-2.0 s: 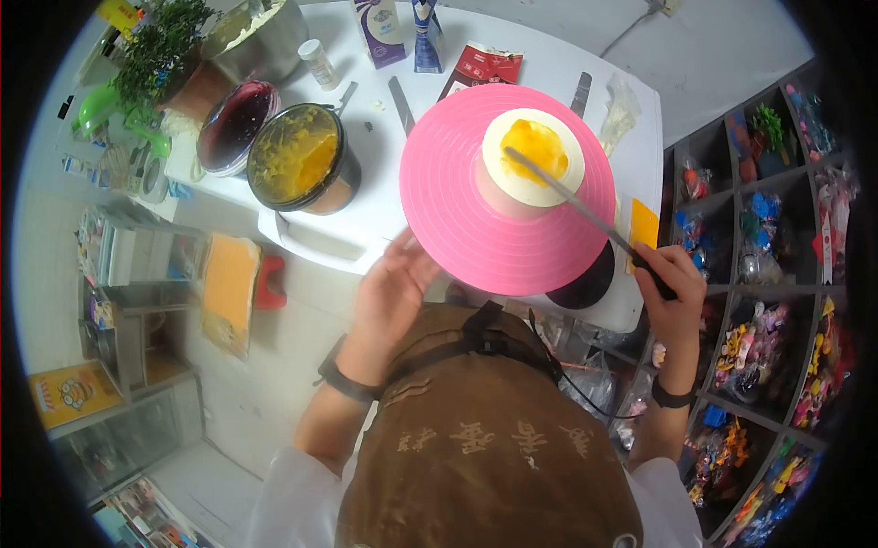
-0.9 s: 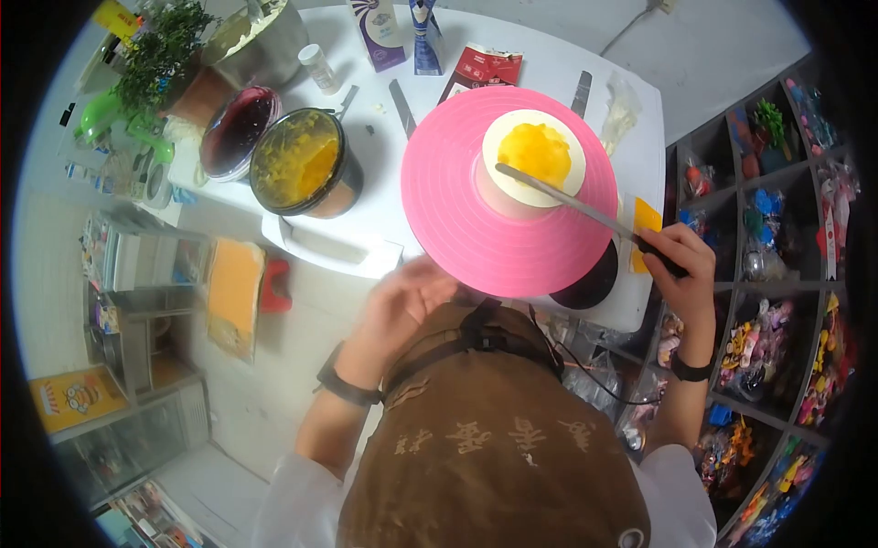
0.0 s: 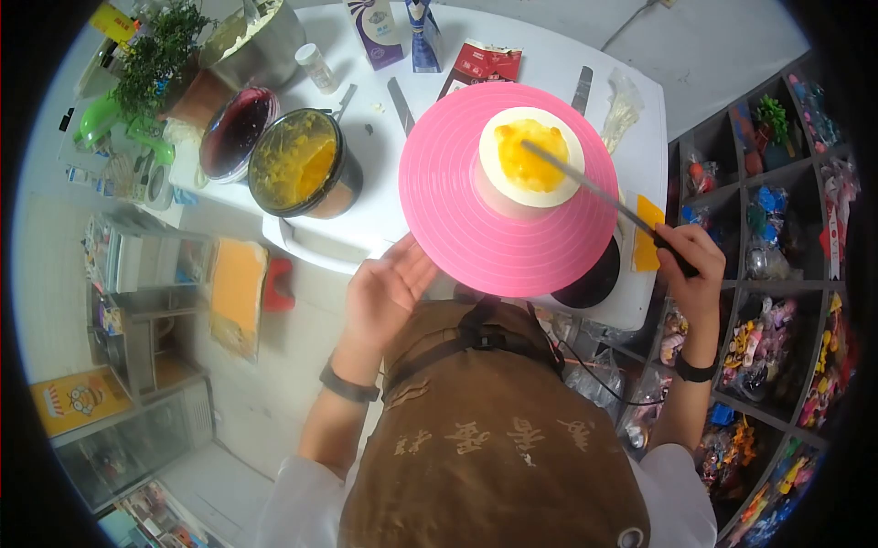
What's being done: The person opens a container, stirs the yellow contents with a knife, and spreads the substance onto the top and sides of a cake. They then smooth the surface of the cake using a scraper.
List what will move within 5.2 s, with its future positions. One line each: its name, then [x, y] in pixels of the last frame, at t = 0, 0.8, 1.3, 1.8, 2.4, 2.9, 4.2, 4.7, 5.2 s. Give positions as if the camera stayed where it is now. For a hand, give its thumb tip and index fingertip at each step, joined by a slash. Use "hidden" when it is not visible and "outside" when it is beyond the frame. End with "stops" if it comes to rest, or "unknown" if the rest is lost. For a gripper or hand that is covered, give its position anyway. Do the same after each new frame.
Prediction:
long metal spatula with black handle: [615, 204] [601, 209] [616, 186] [599, 193] [609, 194] [611, 184] [610, 187] [633, 182] [626, 236]
left hand: [390, 260]/[417, 235] [398, 266]/[426, 238] [421, 284]/[451, 259] [424, 292]/[457, 270] [398, 270]/[427, 238] [425, 290]/[453, 262] [421, 289]/[460, 266] [411, 286]/[444, 255] [422, 280]/[447, 251]
right hand: [661, 251]/[663, 224] [658, 245]/[655, 221] [661, 238]/[662, 212] [652, 241]/[650, 216] [656, 245]/[658, 218] [658, 236]/[659, 207] [661, 231]/[657, 205] [679, 243]/[680, 215] [677, 286]/[682, 258]

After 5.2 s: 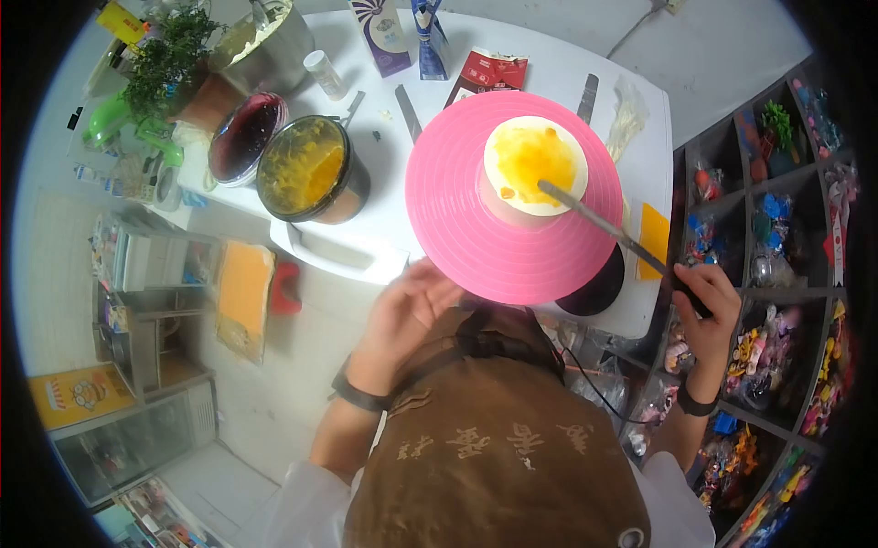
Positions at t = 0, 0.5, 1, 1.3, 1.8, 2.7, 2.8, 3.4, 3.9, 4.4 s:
long metal spatula with black handle: [628, 244] [635, 272] [639, 250] [632, 255] [629, 244] [638, 181] [644, 183] [659, 201] [443, 230] [286, 162]
pink cake turntable: [513, 197] [516, 198] [514, 199] [514, 198] [514, 198] [512, 199] [513, 198] [514, 200] [493, 198] [467, 195]
left hand: [426, 286]/[452, 258] [425, 276]/[451, 251] [407, 268]/[435, 244] [402, 263]/[432, 239] unknown
right hand: [679, 294]/[684, 266] [684, 322]/[690, 294] [686, 300]/[691, 274] [683, 297]/[686, 270] [683, 292]/[687, 264] [679, 250]/[681, 225] [685, 251]/[685, 228] [686, 279]/[672, 266] [522, 316]/[517, 277] [291, 144]/[291, 134]

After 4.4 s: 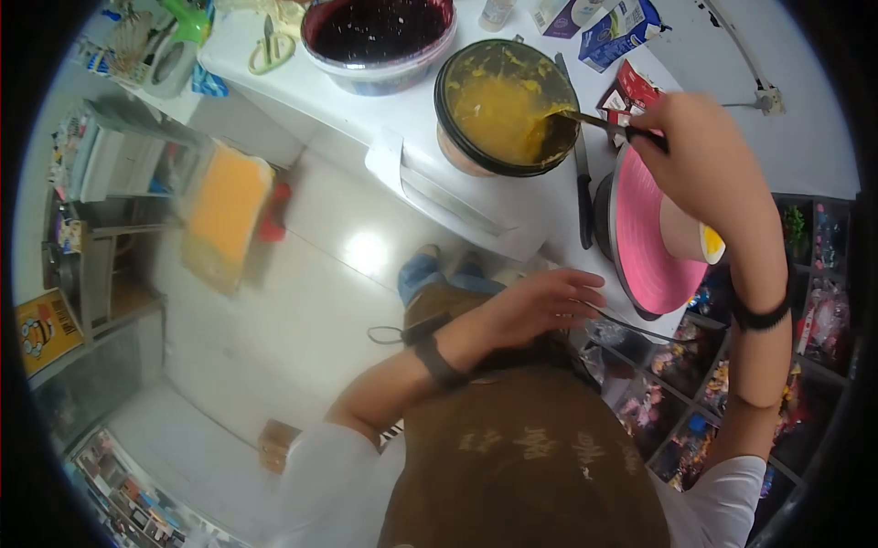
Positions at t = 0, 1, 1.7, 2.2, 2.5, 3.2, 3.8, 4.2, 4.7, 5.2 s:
long metal spatula with black handle: [604, 125] [632, 166] [589, 116] [664, 145] [609, 121] [670, 150] [745, 243] [751, 238] [752, 249] [666, 138]
left hand: [570, 292]/[600, 282] [599, 275]/[615, 264] [595, 275]/[610, 263] [595, 263]/[609, 252] [594, 259]/[608, 250] [595, 244]/[613, 243] [591, 205]/[608, 205] [588, 198]/[608, 198] [589, 197]/[609, 198] [591, 225]/[612, 230]
right hand: [650, 126]/[645, 111] [691, 188]/[680, 192] [620, 120]/[609, 107] [737, 155]/[721, 155] [639, 103]/[629, 84] [741, 155]/[723, 154] [801, 278]/[796, 248] [800, 268]/[792, 244] [802, 269]/[801, 250] [719, 157]/[713, 152]

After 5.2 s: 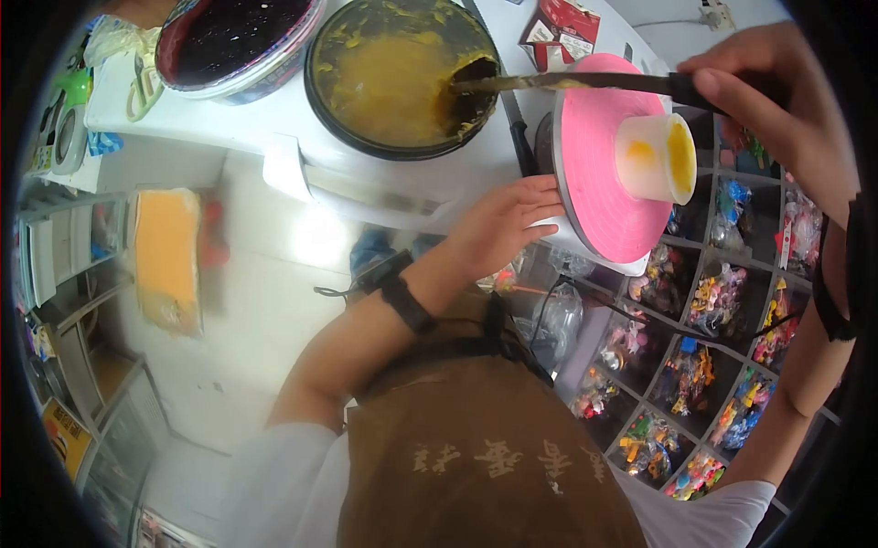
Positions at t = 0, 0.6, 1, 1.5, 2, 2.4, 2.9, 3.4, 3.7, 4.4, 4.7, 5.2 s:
long metal spatula with black handle: [624, 81] [572, 63] [675, 135] [742, 185] [741, 182] [572, 73] [595, 72] [729, 150] [697, 122] [519, 74] [582, 74] [730, 170]
left hand: [534, 190]/[561, 185] [530, 182]/[558, 181] [537, 184]/[563, 181] [538, 173]/[563, 168] [537, 181]/[563, 173] [539, 194]/[562, 189] [540, 194]/[560, 189] [538, 182]/[561, 179] [544, 200]/[567, 192] [545, 205]/[562, 195] [543, 200]/[565, 188] [546, 194]/[569, 184]
right hand: [707, 106]/[693, 97] [636, 48]/[655, 62] [783, 151]/[774, 133] [801, 223]/[798, 200] [805, 238]/[804, 211] [642, 62]/[638, 49] [679, 53]/[688, 82] [814, 184]/[797, 181] [797, 165]/[775, 160] [569, 56]/[597, 73] [659, 48]/[671, 79] [802, 208]/[797, 185]

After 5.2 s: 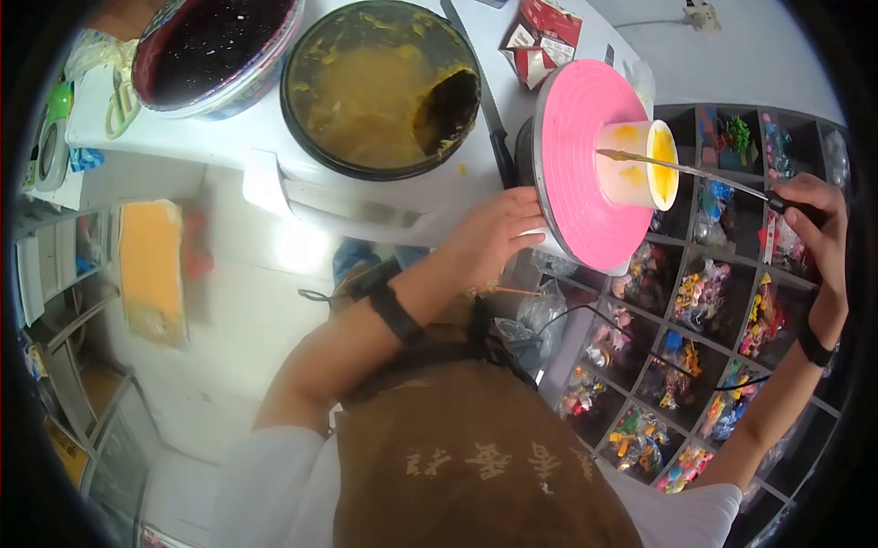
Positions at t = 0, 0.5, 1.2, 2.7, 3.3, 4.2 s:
long metal spatula with black handle: [713, 177] [711, 178] [715, 206] [544, 79] [631, 105] [726, 212]
left hand: [526, 206]/[549, 194] [522, 199]/[546, 192] [520, 190]/[545, 184] [529, 222]/[550, 218] [527, 212]/[552, 208] [522, 206]/[546, 199]
right hand: [787, 213]/[782, 191] [777, 211]/[768, 190] [774, 229]/[770, 217] [616, 91]/[619, 101] [723, 106]/[704, 115] [788, 242]/[788, 220]

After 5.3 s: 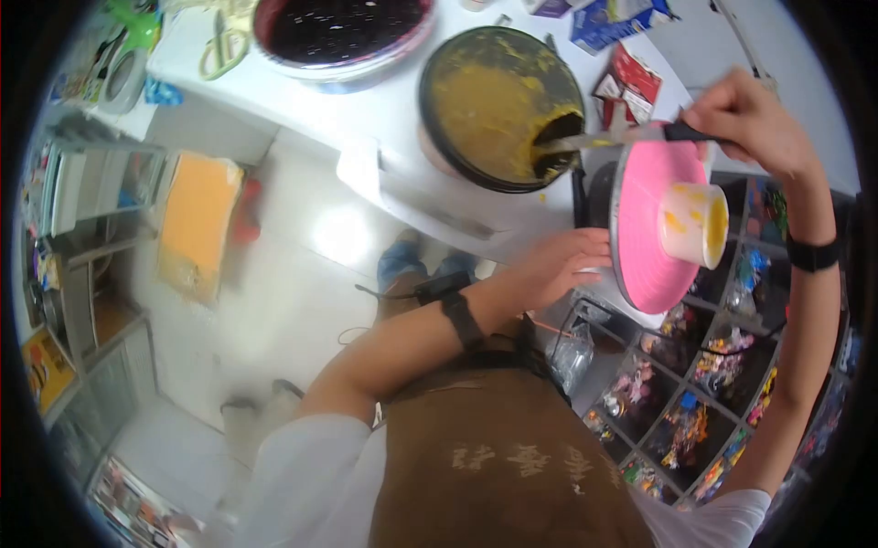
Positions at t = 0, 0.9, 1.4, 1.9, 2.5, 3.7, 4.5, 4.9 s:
long metal spatula with black handle: [638, 134] [666, 128] [682, 144] [754, 248] [747, 254] [617, 134] [751, 239] [749, 271]
pink cake turntable: [660, 216] [641, 213] [661, 246] [667, 221] [666, 228] [659, 222] [667, 223] [667, 225]
left hand: [592, 243]/[610, 239] [614, 253]/[619, 233] [627, 259]/[632, 239] [602, 215]/[619, 204] [602, 222]/[619, 213] [606, 247]/[623, 236] [607, 232]/[626, 224] [606, 224]/[624, 217]
right hand: [690, 119]/[699, 141] [738, 126]/[725, 130] [766, 148]/[757, 135] [812, 299]/[811, 279] [792, 285]/[791, 274] [664, 122]/[670, 141] [816, 278]/[815, 260] [794, 305]/[793, 296]

